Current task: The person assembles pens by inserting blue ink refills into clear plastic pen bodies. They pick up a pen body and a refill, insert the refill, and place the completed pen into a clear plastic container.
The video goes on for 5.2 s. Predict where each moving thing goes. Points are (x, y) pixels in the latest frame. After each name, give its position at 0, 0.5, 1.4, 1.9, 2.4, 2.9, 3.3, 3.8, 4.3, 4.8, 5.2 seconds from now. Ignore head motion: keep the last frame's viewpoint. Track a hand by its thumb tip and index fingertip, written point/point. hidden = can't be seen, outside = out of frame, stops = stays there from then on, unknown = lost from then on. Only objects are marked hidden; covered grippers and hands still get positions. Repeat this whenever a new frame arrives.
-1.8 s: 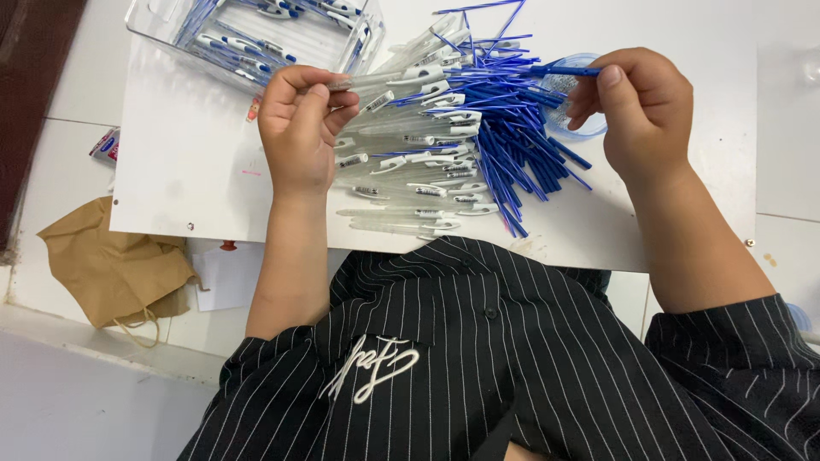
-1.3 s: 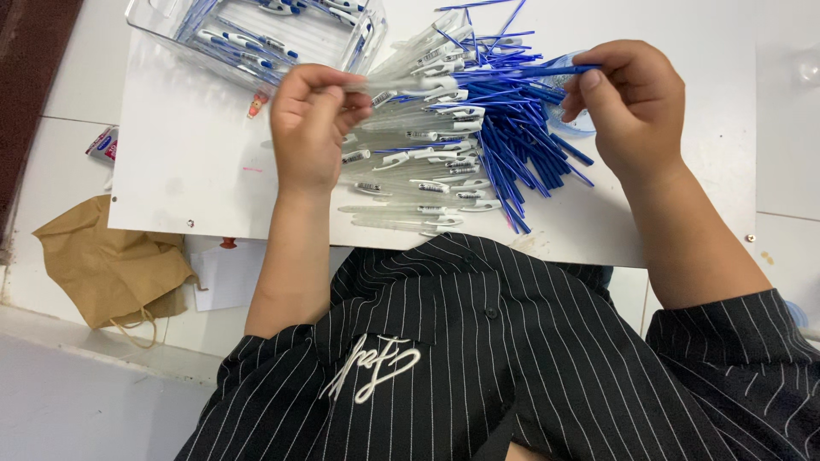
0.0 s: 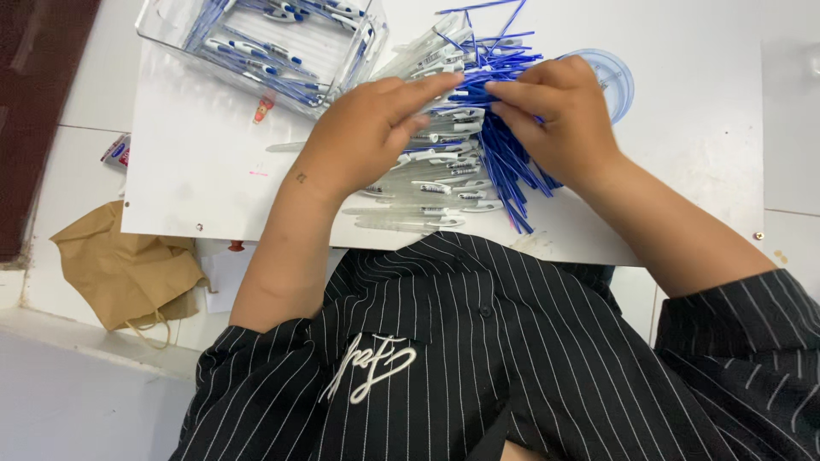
clear pen body with white clip: hidden hidden (438, 105) (513, 94) (453, 58) (329, 71) (323, 54) hidden hidden hidden hidden
left hand: (421, 118)/(457, 76) (445, 134)/(483, 101) (445, 125)/(455, 79) (471, 78)/(487, 96) (449, 67)/(445, 60) (348, 79)/(345, 57) (349, 60)/(345, 35) (431, 108)/(433, 89) (265, 57)/(292, 32) (305, 84)/(304, 71) (318, 7)/(313, 2)
right hand: (497, 103)/(490, 86) (516, 97)/(513, 101) (528, 82)/(521, 77) (544, 68)/(522, 109) (583, 52)/(562, 67) (588, 51)/(585, 60) (579, 62)/(581, 66) (582, 72)/(581, 65) (583, 80)/(585, 67) (580, 86)/(578, 74) (575, 81)/(575, 78)

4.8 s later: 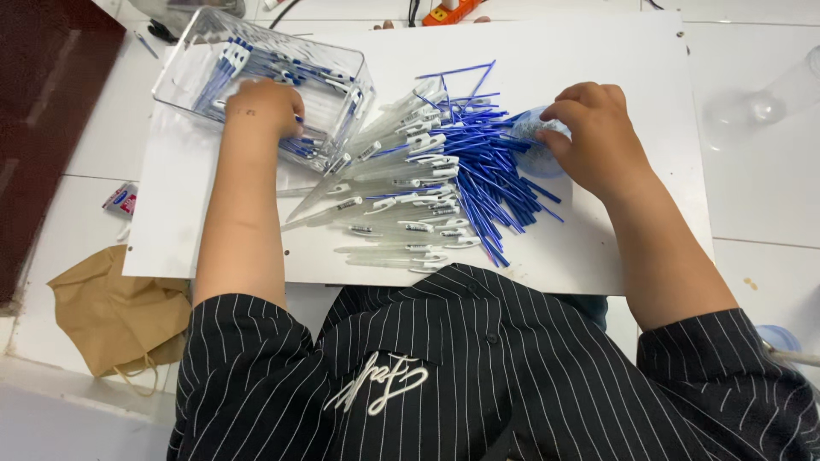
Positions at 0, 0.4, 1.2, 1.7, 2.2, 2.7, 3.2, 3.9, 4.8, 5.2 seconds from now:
clear pen with white clip: hidden (299, 66) (475, 164) (463, 165) (420, 148) (424, 149) hidden hidden hidden hidden
blue refill with plunger: hidden hidden hidden (495, 155) (519, 116) hidden hidden hidden hidden hidden
clear pen body with white clip: hidden hidden hidden hidden hidden hidden (462, 150) (381, 144) hidden hidden
clear pen body with white clip: hidden hidden hidden hidden hidden hidden hidden hidden (397, 145) (461, 165)
left hand: (301, 133)/(301, 121) (314, 70)/(310, 66) (486, 168)/(482, 148) (466, 168)/(468, 171) (428, 155)/(433, 150) (428, 158)/(434, 141) (430, 145)/(456, 142) (381, 149)/(390, 134) (395, 152)/(405, 139) (462, 175)/(466, 174)
right hand: (542, 132)/(540, 121) (536, 128)/(535, 125) (506, 156)/(496, 153) (514, 140)/(507, 148) (560, 103)/(553, 118) (490, 142)/(482, 127) (490, 158)/(478, 142) (539, 123)/(529, 118) (497, 135)/(490, 127) (475, 169)/(477, 164)

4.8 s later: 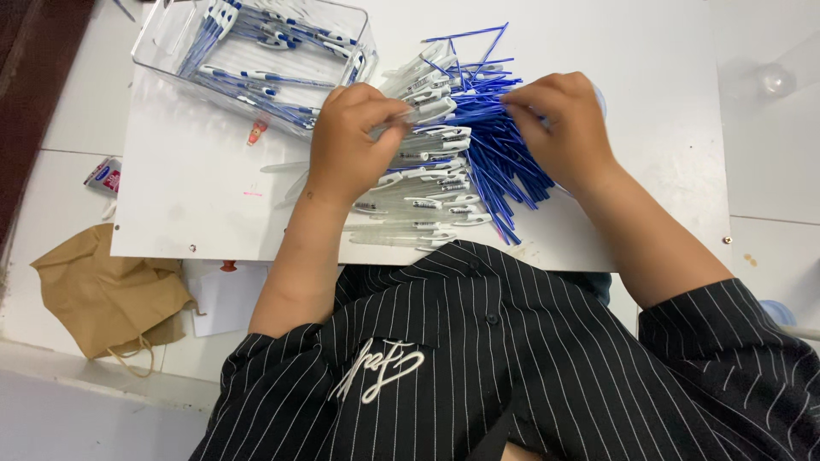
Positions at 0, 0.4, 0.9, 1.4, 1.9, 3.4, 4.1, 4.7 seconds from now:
clear pen body with white clip: (404, 118) (473, 140) (417, 119) hidden hidden hidden hidden hidden
clear pen with white clip: hidden hidden hidden (293, 35) (296, 18) (449, 100) (345, 67) (289, 78)
left hand: (400, 125)/(412, 112) (475, 151)/(479, 150) (422, 127)/(426, 112) (292, 50)/(303, 32) (289, 33)/(289, 39) (444, 87)/(433, 94) (335, 54)/(336, 60) (303, 62)/(305, 52)
right hand: (510, 108)/(503, 99) (487, 144)/(490, 139) (563, 90)/(560, 88) (569, 91)/(564, 83) (567, 82)/(564, 79) (525, 123)/(522, 125) (541, 100)/(534, 107) (529, 107)/(523, 107)

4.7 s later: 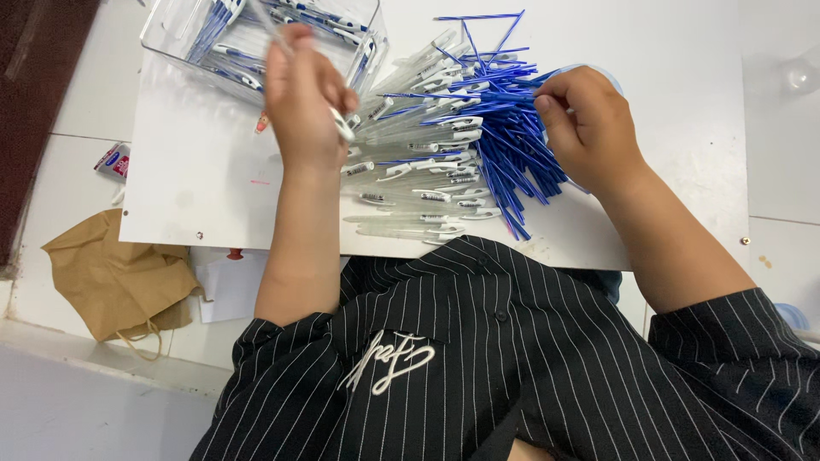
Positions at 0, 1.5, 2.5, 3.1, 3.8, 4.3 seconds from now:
clear pen body with white clip: hidden hidden (616, 59) (639, 14) (430, 110) (393, 117)
left hand: (316, 50)/(318, 39) (462, 126)/(459, 132) (512, 122)/(490, 129) (573, 74)/(578, 64) (422, 113)/(428, 95) (403, 118)/(401, 103)
right hand: (547, 100)/(541, 100) (514, 136)/(511, 118) (675, 42)/(655, 55) outside/(742, 17) (532, 113)/(531, 117) (522, 105)/(522, 110)

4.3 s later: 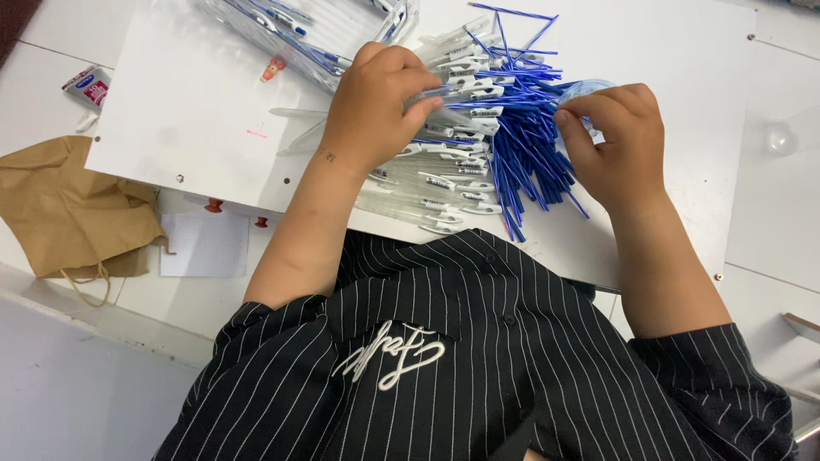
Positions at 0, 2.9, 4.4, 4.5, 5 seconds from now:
clear plastic container: (307, 28) (280, 12) outside stops
clear pen with blue button: hidden hidden (466, 75) (476, 79) (489, 93)
clear pen with white clip: hidden hidden (521, 82) (523, 85) (525, 98)
left hand: (440, 100)/(441, 84) (279, 9)/outside (481, 88)/(487, 92) (496, 92)/(501, 92) (503, 100)/(470, 112)
right hand: (562, 112)/(561, 117) (644, 88)/(643, 81) (578, 111)/(573, 97) (582, 108)/(576, 103) (593, 97)/(590, 105)

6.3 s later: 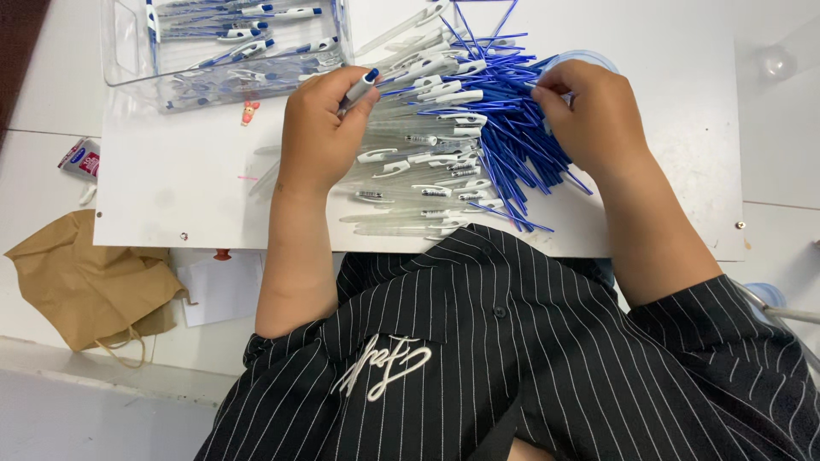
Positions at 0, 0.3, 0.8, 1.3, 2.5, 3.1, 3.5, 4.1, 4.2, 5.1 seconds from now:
clear pen with blue button: (356, 91) (348, 90) (356, 88) (366, 93) (443, 108) (413, 92) (426, 83) (354, 63) (361, 64) (353, 44)
dark blue pen plunger: hidden (585, 60) (604, 67) (568, 77) hidden hidden hidden hidden hidden hidden
clear pen with white clip: hidden hidden hidden hidden (479, 102) (483, 89) (486, 89) (425, 73) (424, 73) (428, 96)
thin blue ink refill: hidden hidden hidden hidden (484, 101) (489, 89) (492, 89) (550, 71) (551, 67) hidden
left hand: (372, 92)/(377, 81) (367, 87)/(375, 77) (375, 85)/(384, 77) (383, 92)/(392, 81) (446, 113)/(467, 102) (459, 80)/(458, 69) (459, 88)/(463, 70) (385, 71)/(387, 63) (391, 72)/(393, 68) (383, 42)/(385, 37)
right hand: (541, 89)/(540, 91) (621, 72)/(611, 78) (642, 61)/(637, 66) (599, 75)/(603, 73) (513, 121)/(513, 91) (526, 108)/(524, 84) (535, 103)/(528, 83) (584, 70)/(573, 68) (590, 69)/(578, 66) (560, 73)/(564, 70)

